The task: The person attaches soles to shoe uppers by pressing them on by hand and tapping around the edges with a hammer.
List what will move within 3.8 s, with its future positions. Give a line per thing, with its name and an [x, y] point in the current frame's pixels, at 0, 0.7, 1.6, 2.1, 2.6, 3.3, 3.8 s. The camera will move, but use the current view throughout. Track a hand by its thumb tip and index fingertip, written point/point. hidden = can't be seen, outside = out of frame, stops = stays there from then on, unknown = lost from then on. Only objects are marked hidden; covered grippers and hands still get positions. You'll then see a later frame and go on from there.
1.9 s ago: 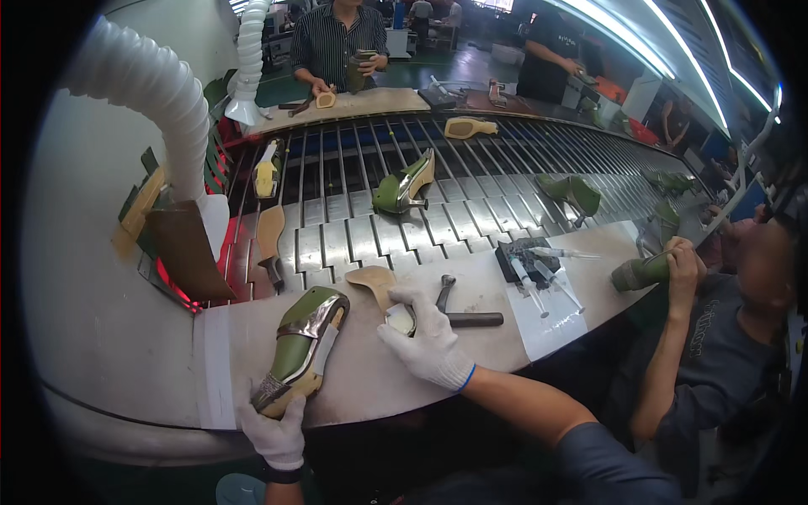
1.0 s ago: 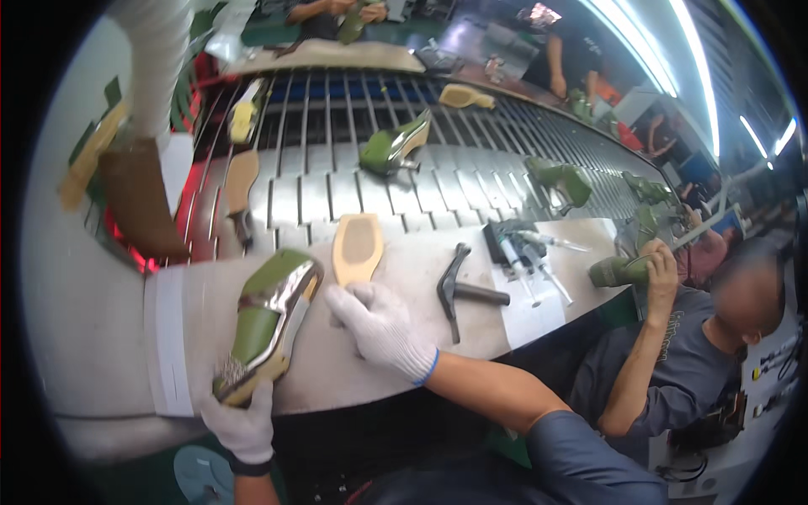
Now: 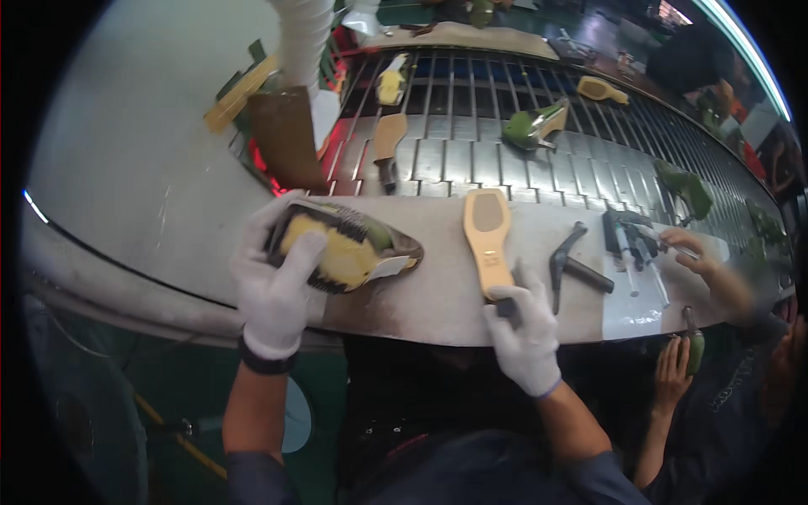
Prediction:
silver-strapped shoe upper on green last: [343, 247] [398, 261] [411, 282] [398, 285] [390, 286] [388, 293] [403, 268]
tan sole with heel: [490, 246] [530, 324] [450, 337] [425, 338] [429, 335] [466, 292] [451, 286]
left hand: [314, 236]/[296, 194] [342, 167]/[391, 160] [431, 343]/[451, 235] [410, 327]/[440, 235] [399, 362]/[439, 238] [378, 208]/[454, 183] [395, 281]/[439, 184]
right hand: [493, 310]/[500, 291] [506, 350]/[493, 342] [431, 366]/[418, 366] [424, 373]/[412, 373] [432, 367]/[417, 372] [460, 302]/[430, 291] [459, 295]/[435, 288]

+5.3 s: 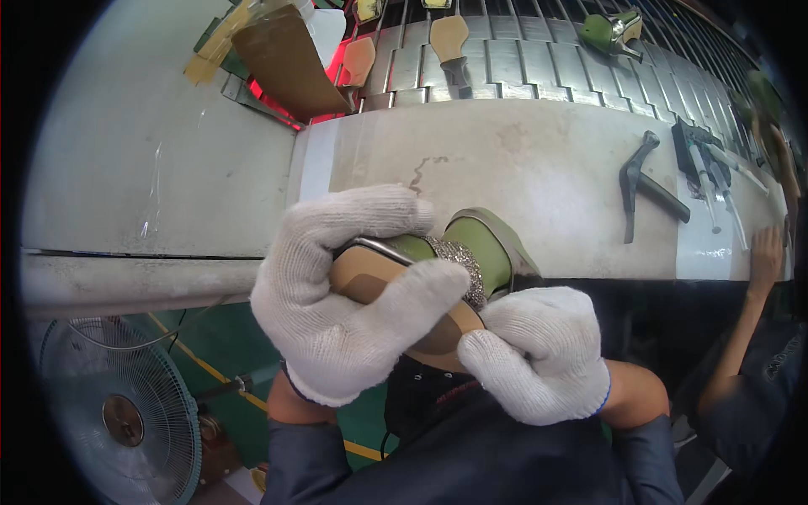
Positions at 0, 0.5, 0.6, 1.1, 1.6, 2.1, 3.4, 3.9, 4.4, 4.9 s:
silver-strapped shoe upper on green last: [461, 259] [555, 240] [529, 242] [497, 272] [490, 254] [476, 246] [516, 231] [521, 232] [509, 225] [461, 212]
tan sole with heel: [410, 309] [553, 193] [536, 200] [527, 284] [511, 270] [501, 252] [549, 234] [560, 226] [546, 233] [474, 238]
left hand: [418, 248]/[392, 204] [438, 188]/[471, 166] [415, 179]/[441, 155] [518, 147]/[531, 146] [472, 113]/[531, 149] [470, 104]/[518, 134] [546, 104]/[556, 108] [551, 135]/[562, 108] [502, 159]/[485, 98] [469, 266]/[437, 204]
right hand: [457, 348]/[475, 339] [681, 192]/[659, 164] [646, 231]/[616, 207] [533, 240]/[522, 181] [533, 236]/[513, 193] [512, 184]/[484, 151] [536, 164]/[559, 142] [550, 192]/[557, 145] [518, 182]/[534, 151] [494, 231]/[472, 170]

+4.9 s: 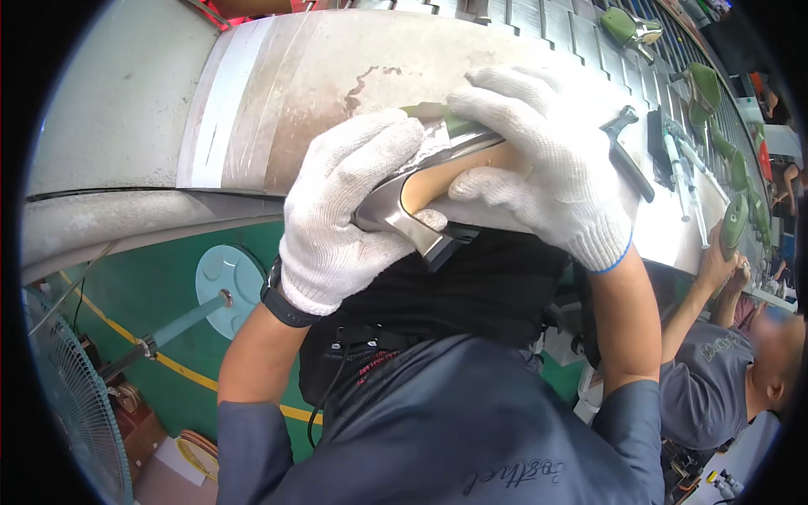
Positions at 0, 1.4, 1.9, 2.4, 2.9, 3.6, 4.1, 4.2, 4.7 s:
silver-strapped shoe upper on green last: [436, 141] [422, 130] [425, 130] [423, 133] [407, 121] [477, 110] [488, 117] [496, 111] [506, 110]
tan sole with heel: [448, 177] [436, 205] [435, 206] [435, 231] [444, 221] [491, 152] [513, 141] [517, 134] [521, 122]
black cobbler's hammer: [624, 149] [624, 149] [624, 149] [624, 149] [624, 149] [608, 153] [579, 218] [593, 202] [576, 172]
left hand: [429, 213]/[411, 123] [453, 208]/[432, 145] [451, 210]/[433, 146] [453, 226]/[427, 156] [450, 184]/[433, 130] [456, 159]/[453, 69] [475, 161]/[484, 59] [492, 153]/[508, 48] [484, 161]/[525, 64]
right hand: [471, 173]/[465, 91] [458, 189]/[483, 162] [460, 193]/[468, 121] [452, 196]/[469, 128] [462, 183]/[453, 116] [621, 151]/[622, 121] [571, 188]/[576, 149] [566, 186]/[569, 154] [559, 154]/[530, 132]

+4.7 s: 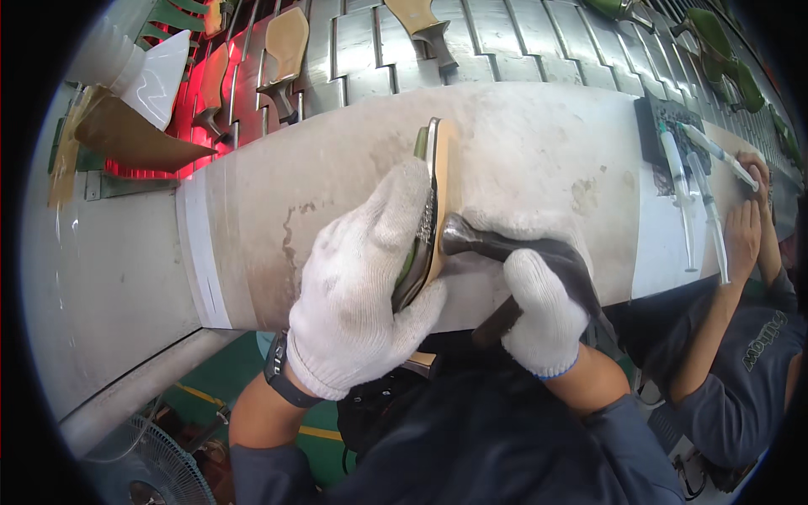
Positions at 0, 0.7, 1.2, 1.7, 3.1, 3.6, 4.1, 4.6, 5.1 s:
silver-strapped shoe upper on green last: [419, 227] [387, 229] [392, 222] [406, 220] [373, 248] [374, 263] [367, 261] [378, 247] [395, 218]
tan sole with heel: [441, 234] [424, 235] [419, 196] [426, 204] [399, 262] [394, 294] [383, 298] [401, 275] [414, 232]
black cobbler's hammer: [530, 259] [525, 259] [502, 216] [433, 112] [373, 378] [377, 413] [372, 392] [418, 371] [466, 228]
left hand: [420, 281]/[418, 165] [402, 236]/[391, 165] [419, 265]/[386, 158] [417, 279]/[380, 157] [388, 320]/[339, 208] [388, 330]/[330, 219] [380, 333]/[324, 231] [393, 304]/[349, 196] [408, 260]/[378, 148]
right hand: [498, 253]/[465, 228] [476, 280]/[482, 231] [475, 269]/[444, 211] [439, 175]/[430, 132] [397, 347]/[406, 320] [398, 380]/[386, 349] [395, 367]/[377, 343] [427, 323]/[417, 289] [420, 204]/[413, 175]

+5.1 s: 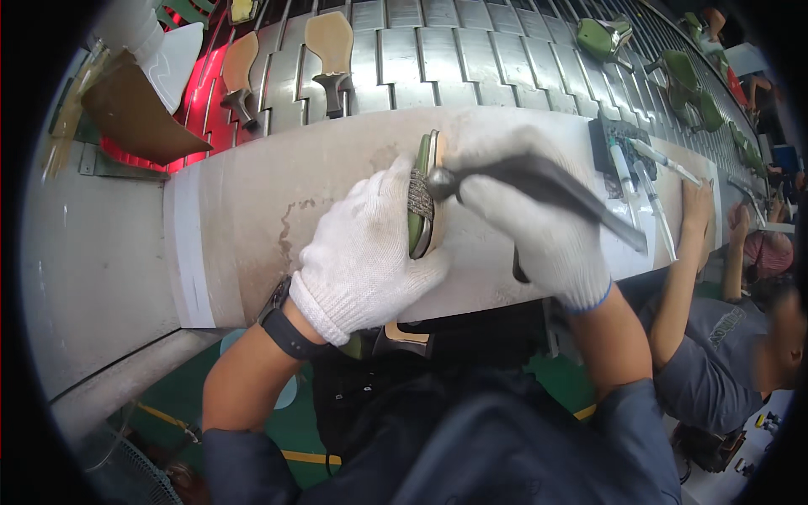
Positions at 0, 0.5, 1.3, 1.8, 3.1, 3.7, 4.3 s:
silver-strapped shoe upper on green last: [420, 208] [382, 209] [395, 360] [334, 269] [346, 253] [355, 254] [344, 249]
tan sole with heel: [437, 221] [411, 199] [502, 381] [389, 267] [390, 239] [392, 230] [395, 249]
black cobbler's hammer: [537, 183] [545, 196] [683, 423] [494, 358] [472, 238] [427, 189] [422, 162]
left hand: [429, 246]/[409, 147] [399, 260]/[340, 109] [498, 349]/[539, 291] [415, 312]/[374, 300] [417, 318]/[402, 321] [429, 322]/[406, 332] [415, 304]/[406, 302]
right hand: [467, 186]/[461, 164] [521, 172]/[506, 162] [596, 438]/[637, 379] [451, 354]/[454, 327] [426, 275]/[423, 242] [398, 242]/[389, 213] [365, 215]/[367, 202]

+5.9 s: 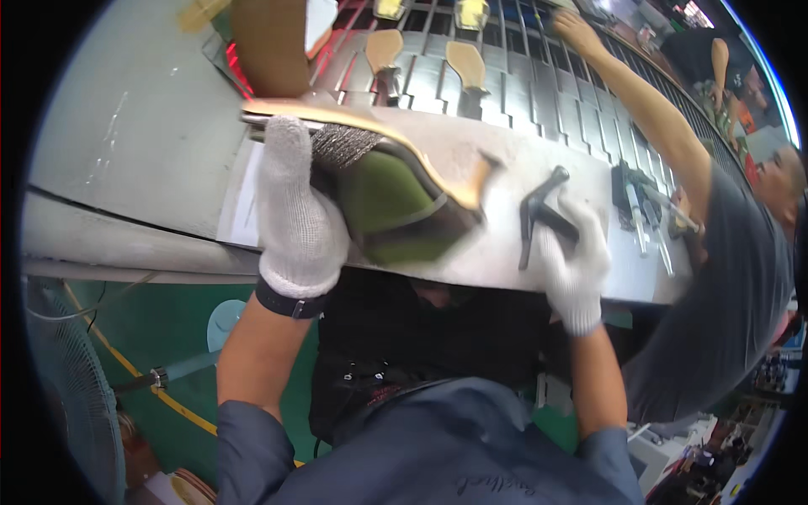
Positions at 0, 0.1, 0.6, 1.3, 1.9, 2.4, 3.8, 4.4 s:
silver-strapped shoe upper on green last: [385, 196] [418, 267] [432, 335] [423, 337] [414, 273] [562, 84] [574, 87] [574, 87]
tan sole with heel: [410, 154] [430, 216] [461, 291] [462, 301] [454, 257] [544, 126] hidden hidden
silver-strapped shoe upper on green last: [471, 13] [471, 13] [471, 13] [471, 13] [471, 13] [471, 13] [482, 7] [448, 24]
tan sole with heel: [466, 69] [466, 69] [466, 69] [466, 69] [466, 69] [466, 69] [529, 77] [562, 90]
left hand: [311, 131]/[347, 102] [319, 148]/[383, 142] [374, 245]/[443, 266] [373, 236]/[441, 257] [367, 266]/[435, 247] [472, 245]/[467, 178] [505, 28]/[463, 2] [443, 62]/[413, 19]
right hand: [541, 239]/[555, 202] [511, 311]/[502, 243] [480, 399]/[459, 333] [468, 417]/[450, 333] [462, 359]/[477, 322] [563, 105]/[560, 102] [509, 139]/[511, 119] [535, 115]/[555, 106]

